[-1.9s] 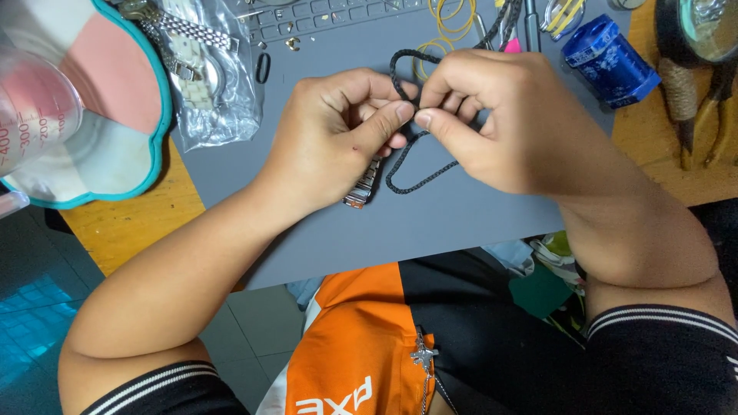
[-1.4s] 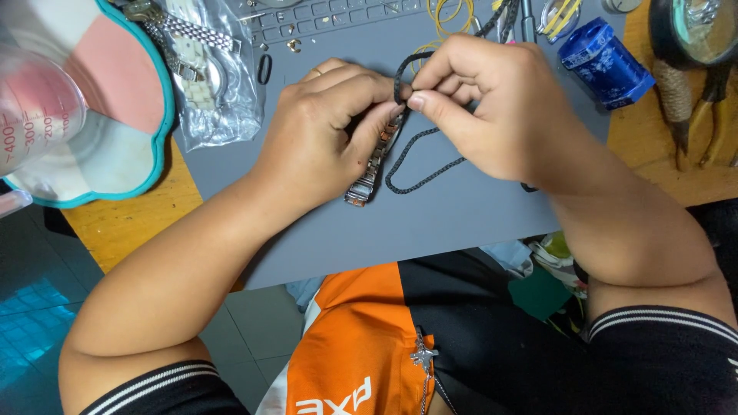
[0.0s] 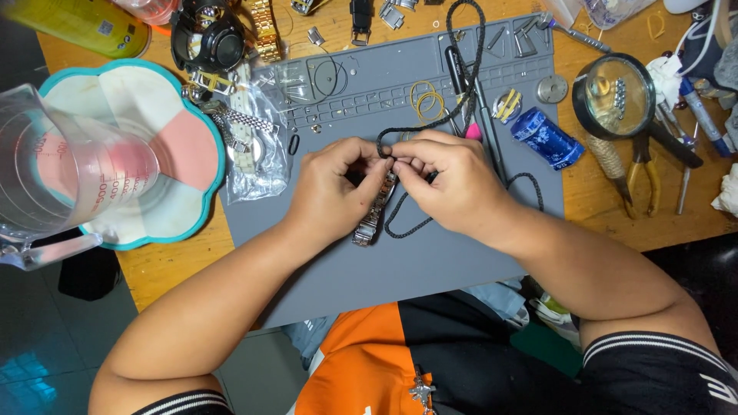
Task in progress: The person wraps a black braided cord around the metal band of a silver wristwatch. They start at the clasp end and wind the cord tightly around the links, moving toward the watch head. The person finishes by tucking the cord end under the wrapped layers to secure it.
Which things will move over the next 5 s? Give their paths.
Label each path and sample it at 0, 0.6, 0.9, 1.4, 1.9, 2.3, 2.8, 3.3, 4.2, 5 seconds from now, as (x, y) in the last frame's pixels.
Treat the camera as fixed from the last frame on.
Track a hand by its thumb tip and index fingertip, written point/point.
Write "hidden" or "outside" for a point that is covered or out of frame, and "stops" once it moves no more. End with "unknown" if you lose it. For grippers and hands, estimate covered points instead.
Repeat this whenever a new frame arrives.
black braided cord: (386, 148) (390, 156) (389, 157) (385, 157) (391, 157) (396, 163) (397, 170) (388, 158) (369, 152) (367, 168)
left hand: (382, 160)/(384, 163) (390, 165)/(388, 171) (394, 170)/(391, 171) (391, 170)/(388, 172) (394, 167)/(388, 170) (398, 171)/(399, 166) (395, 177)/(395, 174) (388, 164)/(392, 162) (371, 152)/(372, 157) (371, 174)/(376, 173)
right hand: (404, 159)/(390, 152) (411, 164)/(401, 173) (401, 189)/(402, 178) (405, 172)/(392, 168) (417, 178)/(419, 174) (420, 189)/(425, 194) (417, 189)/(420, 195) (399, 181)/(405, 189) (401, 169)/(394, 176) (394, 176)/(398, 187)

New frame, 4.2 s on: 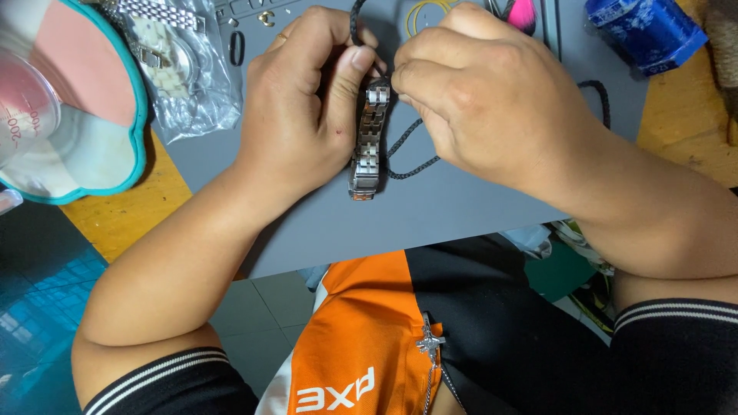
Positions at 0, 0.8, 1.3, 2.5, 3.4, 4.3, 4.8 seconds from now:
silver metal-band wristwatch: (370, 133) (359, 137) (357, 137) (357, 137) (356, 130) (356, 146) (359, 147)
black braided cord: (362, 46) (361, 73) (362, 65) (353, 53) (383, 92) stops
left hand: (363, 45)/(366, 55) (365, 85)/(374, 83) (369, 67)/(377, 69) (357, 59)/(340, 84) (384, 101)/(382, 92) (386, 95)/(378, 90) (390, 99)/(380, 87)
right hand: (415, 73)/(403, 85) (403, 84)/(409, 102) (405, 79)/(411, 102) (428, 104)/(425, 118) (420, 103)/(431, 107) (398, 100)/(400, 92) (407, 90)/(400, 93)

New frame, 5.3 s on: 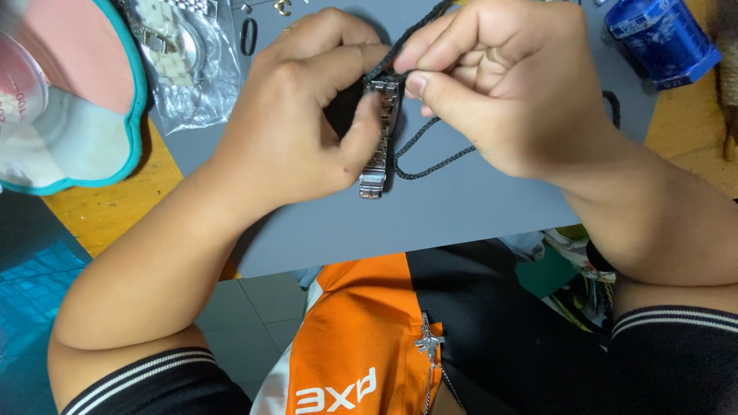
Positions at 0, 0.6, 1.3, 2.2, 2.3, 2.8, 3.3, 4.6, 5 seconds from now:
black braided cord: (390, 65) (378, 56) (371, 52) (420, 49) (423, 65) (417, 62) (429, 74) (433, 71) (437, 73)
left hand: (378, 92)/(393, 63) (366, 60)/(369, 79) (386, 59)/(369, 80) (391, 73)/(401, 33) (399, 73)/(404, 60) (406, 73)/(407, 74) (401, 73)/(396, 78) (404, 64)/(418, 57) (406, 61)/(426, 46)
right hand: (410, 78)/(423, 75) (393, 95)/(415, 93) (408, 70)/(412, 63) (429, 64)/(445, 41) (439, 63)/(448, 47) (433, 75)/(423, 53) (417, 93)/(442, 87) (425, 90)/(450, 80) (424, 94)/(454, 76)

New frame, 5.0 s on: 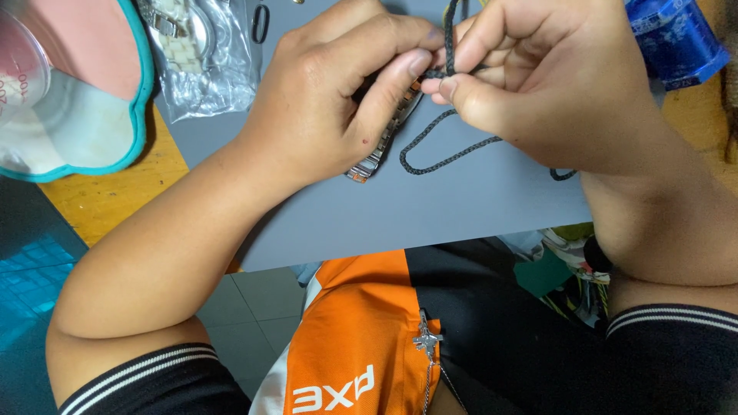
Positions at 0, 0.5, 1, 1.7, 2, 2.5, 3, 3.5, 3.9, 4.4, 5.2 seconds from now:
silver metal-band wristwatch: (394, 122) (379, 148) (401, 107) (394, 117) (393, 115) (396, 118) (396, 118) (395, 116) (395, 116) (393, 112) (386, 128)
black braided cord: (447, 67) (449, 70) (446, 60) (448, 53) (446, 40) (450, 55) (446, 56) (436, 50) (437, 46) (442, 45) (447, 51)
left hand: (419, 54)/(439, 39) (427, 73)/(446, 53) (403, 66)/(416, 61) (420, 57)/(421, 57) (416, 44)/(415, 49) (417, 45)/(413, 65) (421, 55)/(417, 69) (413, 53)/(412, 65) (415, 57)/(411, 66) (416, 52)/(433, 64) (417, 70)/(416, 60)
right hand: (432, 89)/(464, 72) (435, 86)/(469, 78) (437, 73)/(462, 63) (448, 65)/(464, 57) (459, 47)/(476, 27) (422, 61)/(438, 50) (436, 54)/(439, 64) (430, 57)/(430, 50) (439, 49)/(438, 57) (442, 42)/(438, 55) (443, 59)/(442, 59)

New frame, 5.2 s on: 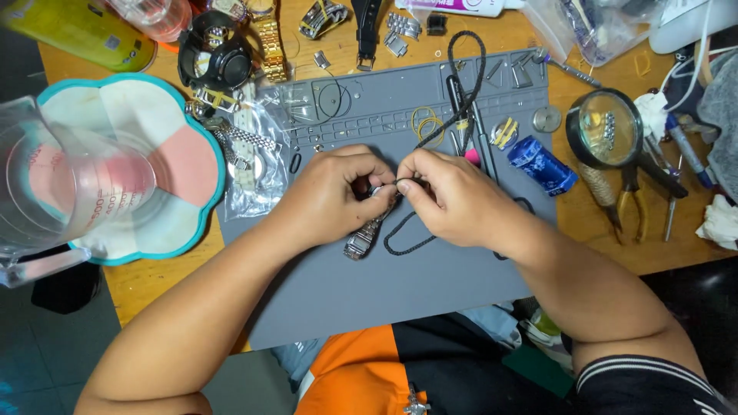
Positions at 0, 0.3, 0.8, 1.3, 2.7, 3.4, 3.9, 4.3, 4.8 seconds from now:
black braided cord: (408, 179) (410, 166) (408, 171) (408, 173) (413, 192) (410, 196) (409, 190) stops
left hand: (390, 190)/(389, 184) (397, 181)/(390, 175) (394, 187)/(391, 180) (392, 186)/(390, 183) (390, 193)/(389, 195) (397, 191)/(388, 194) (404, 187)/(408, 179) (393, 189)/(395, 189) (384, 184)/(388, 192)
right hand: (407, 183)/(406, 182) (411, 167)/(411, 170) (413, 171)/(409, 177) (413, 173)/(411, 183) (418, 187)/(403, 187) (412, 193)/(400, 189) (408, 201)/(404, 190) stops

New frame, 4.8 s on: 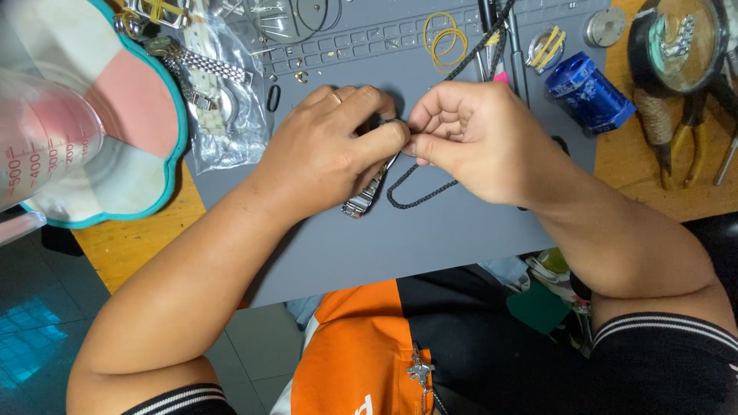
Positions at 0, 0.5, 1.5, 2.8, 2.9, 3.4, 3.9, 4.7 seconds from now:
silver metal-band wristwatch: (372, 182) (374, 178) (367, 170) (376, 171) (377, 171) (377, 170) (378, 149) (374, 109)
black braided cord: (408, 134) (410, 138) (403, 127) (415, 134) (416, 134) (416, 135) (409, 132) (444, 101)
left hand: (380, 132)/(385, 142) (397, 130)/(386, 124) (388, 120)/(396, 115) (381, 110)/(371, 122) (379, 110)/(369, 121) (376, 112)/(366, 124) (395, 145)/(370, 123) (387, 99)/(404, 64)
right hand: (407, 147)/(411, 139) (422, 129)/(416, 136) (414, 120)/(417, 111) (426, 136)/(459, 145) (425, 138)/(464, 149) (424, 138)/(447, 145) (417, 137)/(415, 130) (423, 96)/(410, 100)

